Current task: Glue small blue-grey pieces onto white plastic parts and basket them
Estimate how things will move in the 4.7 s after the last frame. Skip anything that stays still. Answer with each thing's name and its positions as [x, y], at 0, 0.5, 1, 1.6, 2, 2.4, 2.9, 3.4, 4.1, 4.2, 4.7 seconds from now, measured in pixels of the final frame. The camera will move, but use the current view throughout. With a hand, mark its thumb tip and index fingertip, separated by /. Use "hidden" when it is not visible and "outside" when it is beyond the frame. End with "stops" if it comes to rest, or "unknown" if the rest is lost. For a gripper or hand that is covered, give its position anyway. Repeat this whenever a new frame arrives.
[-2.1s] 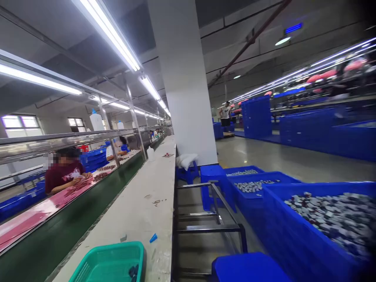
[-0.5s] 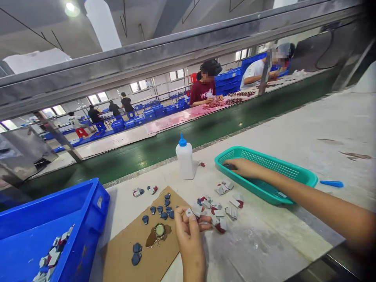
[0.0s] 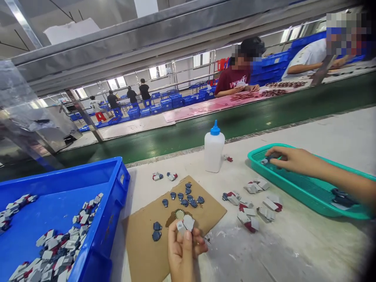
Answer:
white plastic part with red trim: [185, 224] [191, 230] [160, 260] [167, 245] [159, 247] [159, 250] [163, 253] [159, 250] [162, 247] [161, 249] [159, 253]
small blue-grey piece: [266, 161] [250, 165] [180, 212] [172, 212] [168, 233] [164, 240] [168, 247] [166, 243] [165, 241] [164, 243] [160, 243]
left hand: [189, 227]/[182, 221] [184, 235]/[185, 234] [165, 261]/[157, 252] [167, 249]/[166, 236] [163, 249]/[162, 244] [164, 250]/[164, 247] [168, 256]/[167, 255] [159, 253]/[163, 237] [156, 245]/[162, 240] [156, 244]/[162, 240] [153, 249]/[159, 236]
right hand: [268, 159]/[265, 158] [249, 166]/[243, 164] [184, 216]/[179, 214] [173, 212]/[177, 214] [167, 233]/[171, 229] [165, 242]/[167, 236] [170, 253]/[174, 250] [160, 277]/[154, 230] [157, 278]/[170, 233] [156, 279]/[167, 232] outside/[168, 238]

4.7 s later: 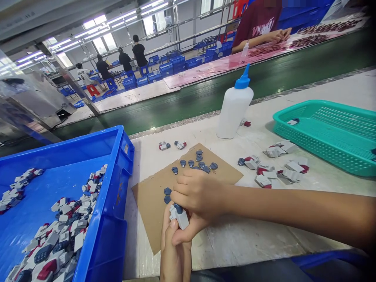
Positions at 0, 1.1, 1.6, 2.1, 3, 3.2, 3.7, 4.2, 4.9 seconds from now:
white plastic part with red trim: [263, 182] [263, 182] [263, 182] [263, 182] [234, 213] [215, 212] [194, 213] [191, 212] [164, 219]
small blue-grey piece: hidden hidden hidden outside [256, 168] [233, 172] [198, 177] [196, 169] [190, 182]

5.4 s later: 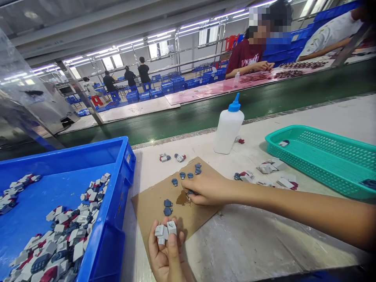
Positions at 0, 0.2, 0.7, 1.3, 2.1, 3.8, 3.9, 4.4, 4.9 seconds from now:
white plastic part with red trim: [166, 232] [164, 231] [180, 228] [179, 229] [183, 231] hidden hidden hidden hidden
small blue-grey piece: [190, 193] [191, 191] [192, 209] [187, 219] [188, 221] hidden hidden hidden hidden
left hand: [169, 230]/[155, 223] [167, 229]/[154, 222] [186, 226]/[167, 217] [185, 228]/[167, 218] [186, 230]/[177, 220] unknown
right hand: [192, 193]/[190, 192] [193, 192]/[193, 191] [193, 208]/[194, 205] [193, 223]/[192, 219] [190, 258]/[175, 212] [219, 217]/[206, 201] [322, 169]/[303, 153] outside outside/[363, 175]

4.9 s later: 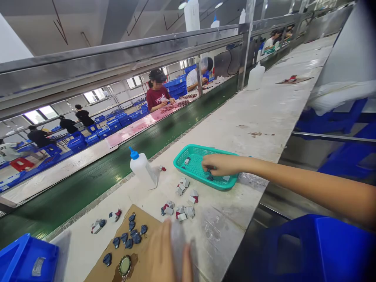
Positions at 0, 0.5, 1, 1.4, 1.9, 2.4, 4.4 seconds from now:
white plastic part with red trim: [190, 211] [158, 239] outside outside outside outside outside
small blue-grey piece: [209, 168] [191, 192] [119, 265] [115, 265] [97, 274] outside outside
left hand: [185, 226]/[175, 211] [161, 239]/[159, 230] outside outside outside outside outside
right hand: [215, 171]/[210, 174] [195, 192]/[186, 193] [124, 264]/[120, 267] [121, 259]/[121, 261] [101, 276]/[98, 273] outside outside

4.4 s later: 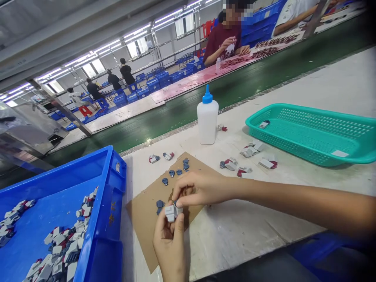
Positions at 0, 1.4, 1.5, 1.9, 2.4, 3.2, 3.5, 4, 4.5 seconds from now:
white plastic part with red trim: [173, 212] [188, 226] [187, 227] [188, 229] [185, 226] [188, 226] [188, 227] [174, 233] [175, 234]
small blue-grey piece: [176, 204] [189, 214] [190, 215] [192, 219] [187, 217] [190, 218] [191, 220] [176, 223] [182, 229]
left hand: [179, 211]/[167, 200] [186, 227]/[181, 220] [186, 228]/[181, 221] [180, 228]/[183, 223] [175, 220]/[183, 221] [177, 219]/[184, 217] [179, 221]/[185, 218] [165, 222]/[169, 223] [164, 229]/[171, 220]
right hand: [179, 206]/[175, 203] [188, 264]/[174, 207] [188, 264]/[174, 209] [188, 259]/[187, 218] [186, 262]/[179, 211] [183, 257]/[187, 212] [183, 260]/[170, 202] [180, 217]/[170, 207] [180, 220]/[187, 222]

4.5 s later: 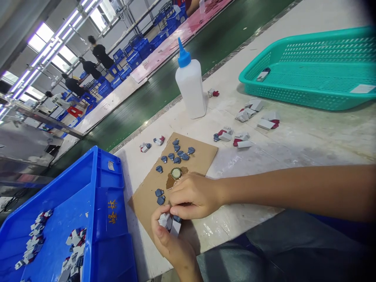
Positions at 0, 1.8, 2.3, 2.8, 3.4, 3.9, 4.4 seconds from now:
white plastic part with red trim: [241, 141] [241, 141] [241, 141] [230, 135] [198, 212] [172, 232] [171, 226]
small blue-grey piece: hidden [347, 69] [307, 81] [266, 93] [221, 132] [173, 172] [170, 174]
right hand: [172, 210]/[182, 208] [369, 64]/[348, 74] unknown

